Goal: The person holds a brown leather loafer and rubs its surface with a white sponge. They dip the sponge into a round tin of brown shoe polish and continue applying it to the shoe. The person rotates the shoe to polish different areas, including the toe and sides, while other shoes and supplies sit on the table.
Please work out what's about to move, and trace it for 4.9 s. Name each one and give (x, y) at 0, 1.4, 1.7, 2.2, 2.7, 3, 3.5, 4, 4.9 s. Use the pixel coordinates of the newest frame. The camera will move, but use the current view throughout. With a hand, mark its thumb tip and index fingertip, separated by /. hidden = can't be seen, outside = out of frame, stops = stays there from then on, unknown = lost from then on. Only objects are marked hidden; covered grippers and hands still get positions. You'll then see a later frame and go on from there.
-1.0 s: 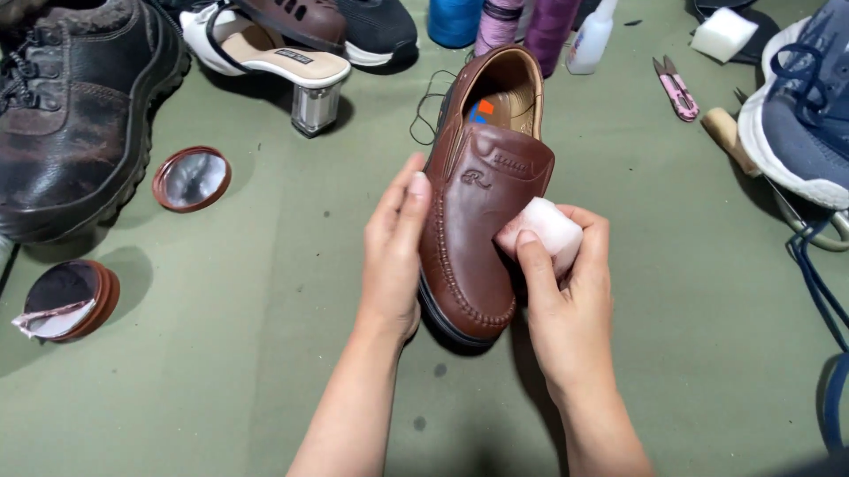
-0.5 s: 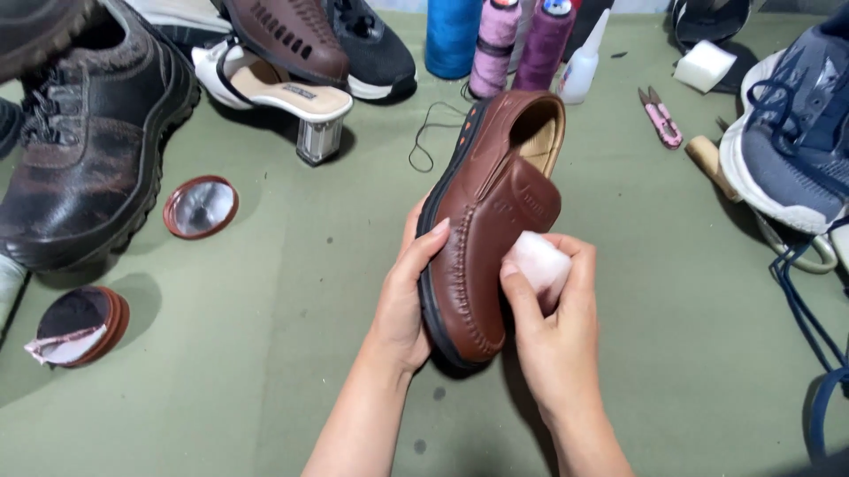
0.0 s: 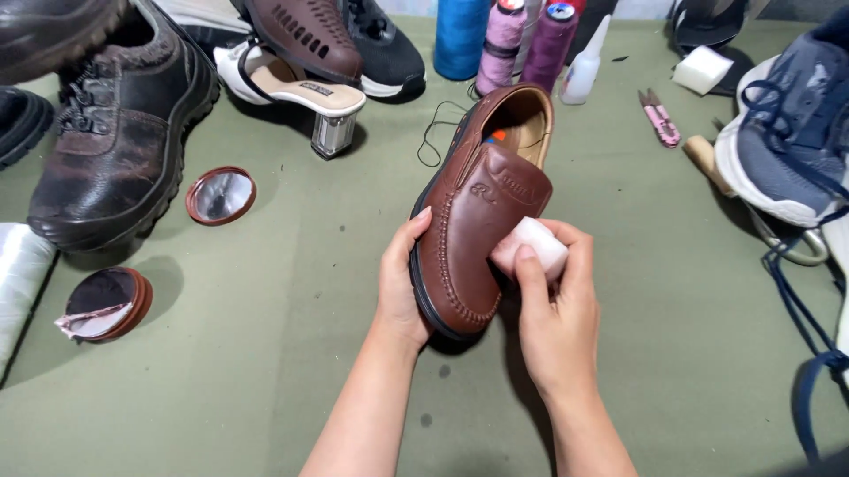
brown leather loafer: (482, 212) (481, 213) (482, 214) (481, 214) (481, 215) (481, 215) (480, 218) (496, 224) (460, 216)
white sponge: (532, 248) (521, 258) (523, 259) (513, 272) (515, 273) (530, 265) (527, 268) (539, 274) (512, 302)
left hand: (429, 212)/(452, 208) (426, 203)/(456, 199) (425, 201)/(456, 198) (420, 204)/(454, 199) (416, 208)/(458, 205) (416, 204)/(461, 201) (414, 207)/(460, 204) (454, 227)/(476, 227) (404, 246)/(456, 222)
right hand: (528, 252)/(536, 234) (494, 269)/(540, 232) (488, 270)/(539, 235) (489, 279)/(535, 244) (493, 280)/(528, 254) (510, 270)/(548, 235) (498, 268)/(548, 238) (515, 275)/(539, 257) (482, 308)/(510, 288)

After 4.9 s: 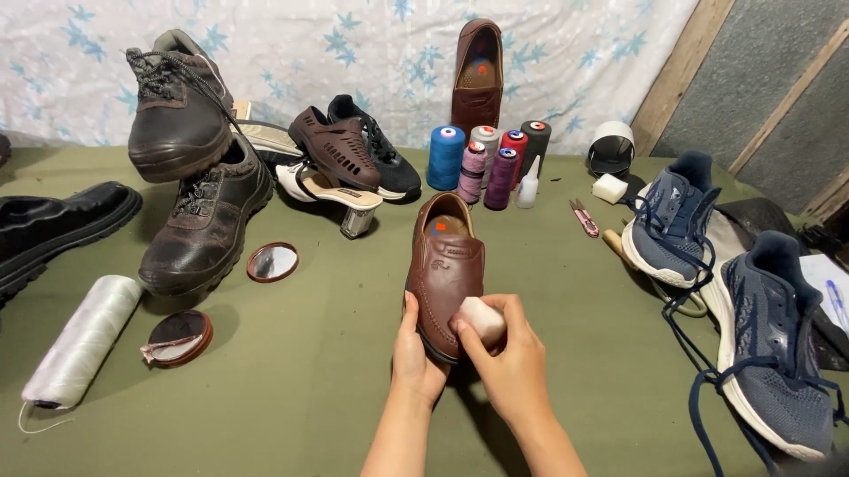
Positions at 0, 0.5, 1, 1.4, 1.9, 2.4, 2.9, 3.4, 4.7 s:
white sponge: (480, 321) (481, 320) (492, 307) (486, 319) (482, 322) (485, 324) (493, 313) (480, 320) (482, 303)
right hand: (461, 324)/(479, 313) (462, 325)/(478, 313) (467, 315)/(488, 302) (466, 323)/(485, 317) (471, 331)/(479, 319) (476, 334)/(481, 323) (479, 325)/(484, 309) (465, 326)/(475, 314) (465, 315)/(485, 288)

